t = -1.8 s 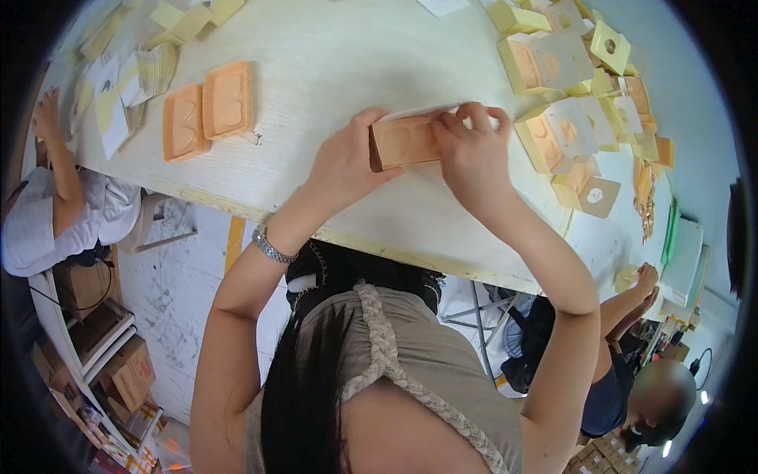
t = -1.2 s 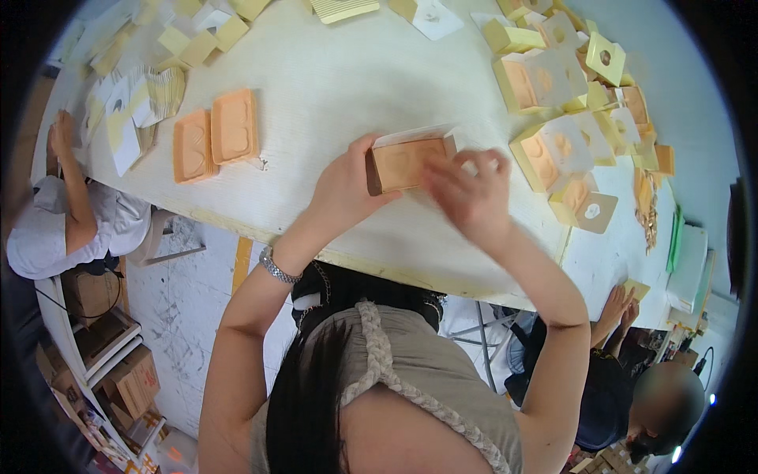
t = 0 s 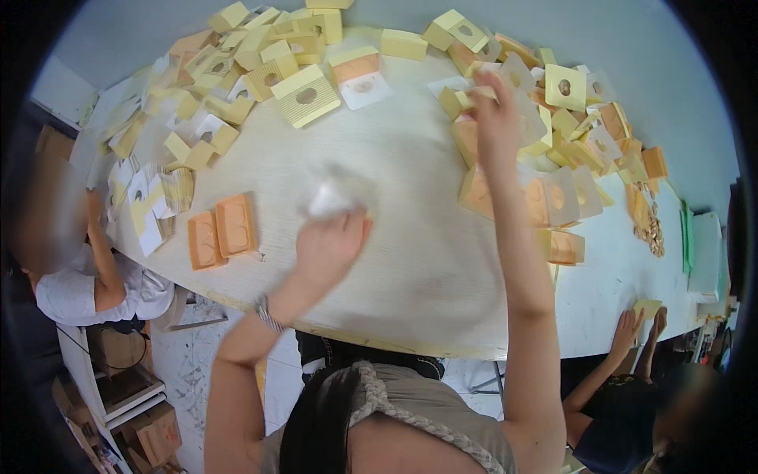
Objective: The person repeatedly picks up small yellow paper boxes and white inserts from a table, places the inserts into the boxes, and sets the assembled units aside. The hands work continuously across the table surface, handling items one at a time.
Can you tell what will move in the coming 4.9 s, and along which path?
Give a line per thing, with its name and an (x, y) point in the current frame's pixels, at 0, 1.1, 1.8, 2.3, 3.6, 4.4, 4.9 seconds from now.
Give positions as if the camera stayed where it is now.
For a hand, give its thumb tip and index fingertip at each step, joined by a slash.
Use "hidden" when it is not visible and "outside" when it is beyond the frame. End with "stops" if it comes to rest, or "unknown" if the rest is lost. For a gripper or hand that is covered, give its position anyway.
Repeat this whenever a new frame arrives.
yellow paper box: (335, 197) (281, 288) (291, 245) (334, 249) (330, 246) (325, 252) (335, 251)
peach plastic insert tray: hidden (251, 213) (420, 221) (387, 237) (365, 239) (367, 245) (371, 248)
stack of peach insert trays: (236, 224) (246, 218) (300, 187) stops
left hand: (369, 224)/(361, 216) (322, 308)/(286, 275) (321, 264)/(289, 234) (357, 273)/(329, 217) (361, 271)/(340, 226) (366, 275)/(344, 230) (366, 278)/(344, 232)
right hand: (468, 91)/(473, 76) (283, 218)/(280, 219) (406, 197)/(408, 193) (396, 268)/(379, 238) (407, 252)/(392, 239) (393, 228)/(385, 211) (393, 254)/(393, 238)

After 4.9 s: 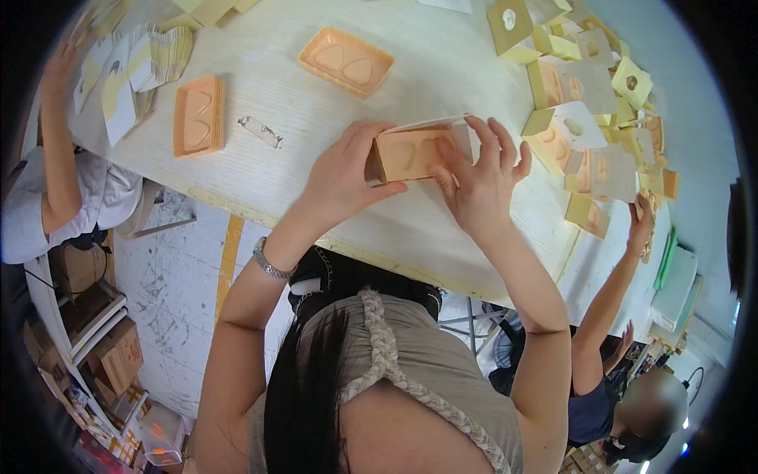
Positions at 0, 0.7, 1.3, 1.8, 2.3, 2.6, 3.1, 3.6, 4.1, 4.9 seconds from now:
yellow paper box: (417, 148) (417, 146) (417, 145) (435, 160) hidden hidden hidden hidden hidden hidden
peach plastic insert tray: (415, 154) (417, 152) (415, 150) (436, 168) hidden hidden hidden hidden hidden hidden
yellow paper box: (513, 28) (513, 28) (513, 28) (513, 28) (513, 24) (327, 111) (332, 141) (352, 115) (387, 120) (391, 124)
peach plastic insert tray: hidden hidden hidden hidden hidden (341, 19) (419, 12) (443, 143) (387, 135) (389, 132)
left hand: (402, 190)/(388, 128) (389, 186)/(385, 123) (397, 185)/(383, 129) (382, 190)/(398, 139) (359, 115)/(340, 59) (342, 153)/(300, 103) (330, 175)/(295, 111) (350, 151)/(315, 82) (374, 168)/(348, 93) (374, 166)/(353, 106)
right hand: (436, 167)/(443, 150) (422, 195)/(420, 175) (427, 182)/(426, 179) (441, 203)/(436, 194) (479, 59)/(482, 58) (369, 39)/(365, 30) (410, 25)/(417, 13) (454, 172)/(444, 139) (401, 159)/(384, 134) (434, 143)/(426, 121)

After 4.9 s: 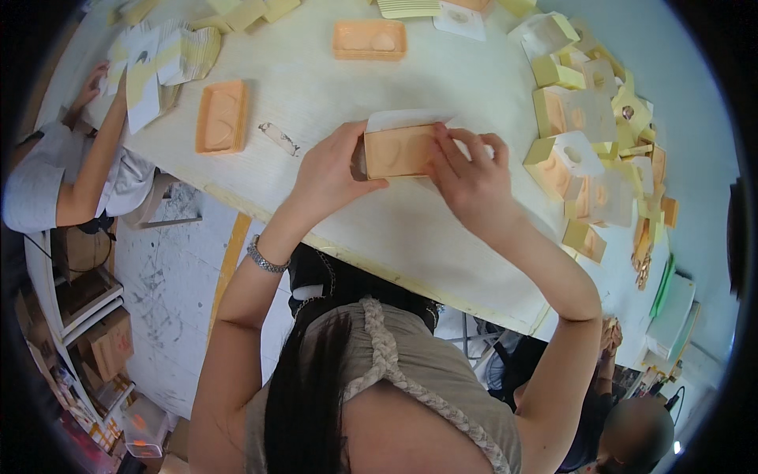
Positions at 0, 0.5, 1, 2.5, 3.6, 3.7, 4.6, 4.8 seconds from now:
yellow paper box: (403, 145) (402, 147) (397, 148) (507, 114) hidden hidden hidden hidden
peach plastic insert tray: (400, 152) (403, 154) (397, 154) (491, 123) hidden hidden hidden hidden
yellow paper box: (407, 7) hidden hidden outside (353, 139) (351, 144) (391, 143) (395, 151)
peach plastic insert tray: hidden hidden hidden hidden (464, 53) (477, 115) (434, 179) (387, 165)
left hand: (383, 183)/(368, 124) (383, 182)/(366, 127) (379, 184)/(362, 127) (384, 30)/outside (333, 154)/(289, 78) (346, 182)/(299, 96) (373, 183)/(353, 108) (381, 194)/(372, 114)
right hand: (441, 165)/(435, 144) (433, 150)/(434, 136) (434, 152)/(428, 131) (470, 146)/(473, 115) (486, 44)/(475, 45) (490, 91)/(476, 93) (450, 209)/(435, 180) (405, 189)/(392, 174)

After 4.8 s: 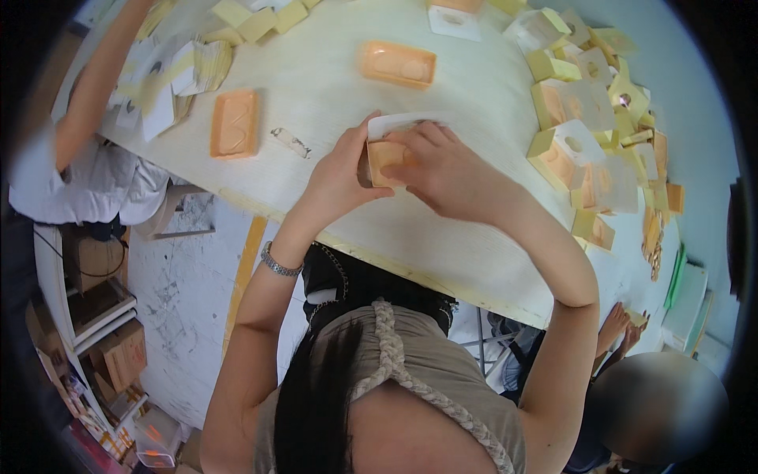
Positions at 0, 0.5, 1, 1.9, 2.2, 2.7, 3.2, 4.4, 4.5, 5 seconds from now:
yellow paper box: (400, 149) (401, 148) (403, 150) (412, 158) (428, 156) outside stops
peach plastic insert tray: (394, 164) (404, 158) (402, 159) (406, 166) (421, 164) hidden hidden hidden hidden hidden
yellow paper box: outside outside outside outside outside outside (402, 38) (417, 153) stops
peach plastic insert tray: hidden hidden hidden hidden hidden (399, 65) (498, 115) (418, 163) stops
left hand: (390, 193)/(377, 116) (388, 191)/(376, 124) (387, 189)/(379, 122) (396, 191)/(388, 126) (389, 195)/(395, 127) (376, 29)/outside (360, 28)/(376, 19) (396, 193)/(387, 127) (398, 193)/(391, 129) (395, 187)/(385, 136)
right hand: (413, 185)/(399, 171) (435, 182)/(424, 158) (439, 163)/(428, 145) (409, 196)/(414, 172) (425, 185)/(421, 168) (404, 97)/(405, 90) (499, 125)/(494, 114) (452, 188)/(441, 159) (454, 192)/(444, 165) (457, 177)/(453, 154)

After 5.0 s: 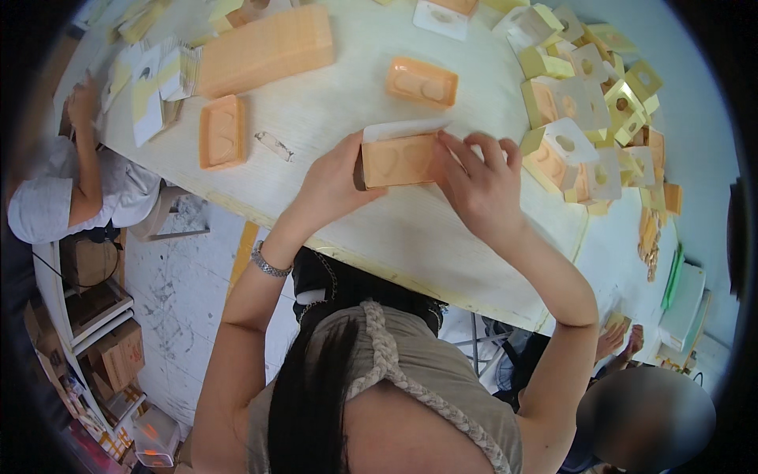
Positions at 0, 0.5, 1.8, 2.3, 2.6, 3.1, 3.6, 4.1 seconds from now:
yellow paper box: (400, 154) (402, 154) (399, 158) (398, 156) (401, 150) (407, 154) (410, 160) (417, 152)
left hand: (381, 188)/(371, 137) (388, 190)/(370, 137) (387, 193)/(375, 131) (383, 195)/(367, 131) (379, 194)/(364, 134) (377, 193)/(369, 140) (397, 188)/(389, 135) (394, 184)/(386, 130)
right hand: (444, 179)/(438, 155) (439, 164)/(435, 148) (424, 202)/(425, 178) (414, 207)/(403, 185) (425, 200)/(421, 183) (437, 188)/(437, 170) (421, 190)/(420, 180) (411, 182)/(424, 137)

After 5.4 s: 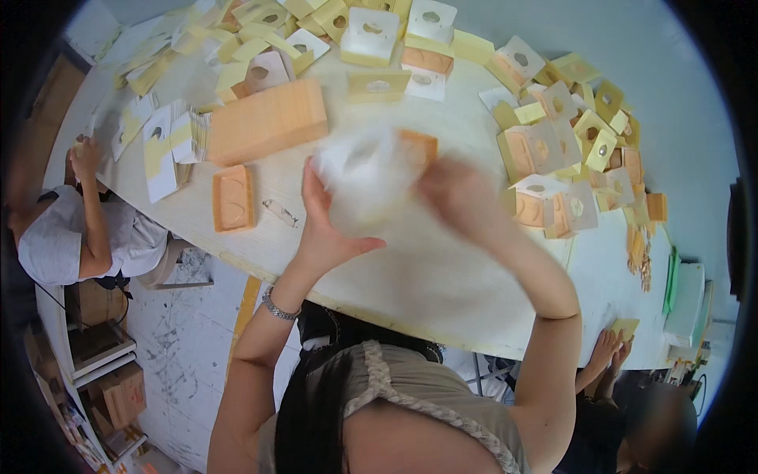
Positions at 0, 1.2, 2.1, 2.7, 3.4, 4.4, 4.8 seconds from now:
yellow paper box: (365, 175) (349, 216) (372, 217) (374, 219) (564, 105) (574, 111) hidden
peach plastic insert tray: hidden (422, 243) (375, 225) (376, 228) (556, 106) (562, 109) hidden
yellow paper box: (473, 46) (473, 46) (473, 46) (473, 46) (473, 46) (472, 39) (464, 7)
left hand: (378, 220)/(325, 159) (354, 244)/(305, 176) (369, 256)/(335, 178) (370, 255)/(338, 179) (359, 243)/(335, 175) (355, 232)/(352, 202) (360, 232)/(347, 194)
right hand: (434, 179)/(429, 170) (434, 260)/(431, 224) (411, 247)/(402, 230) (416, 244)/(409, 235) (522, 158)/(531, 136) (478, 49)/(494, 33) (475, 8)/(482, 10)

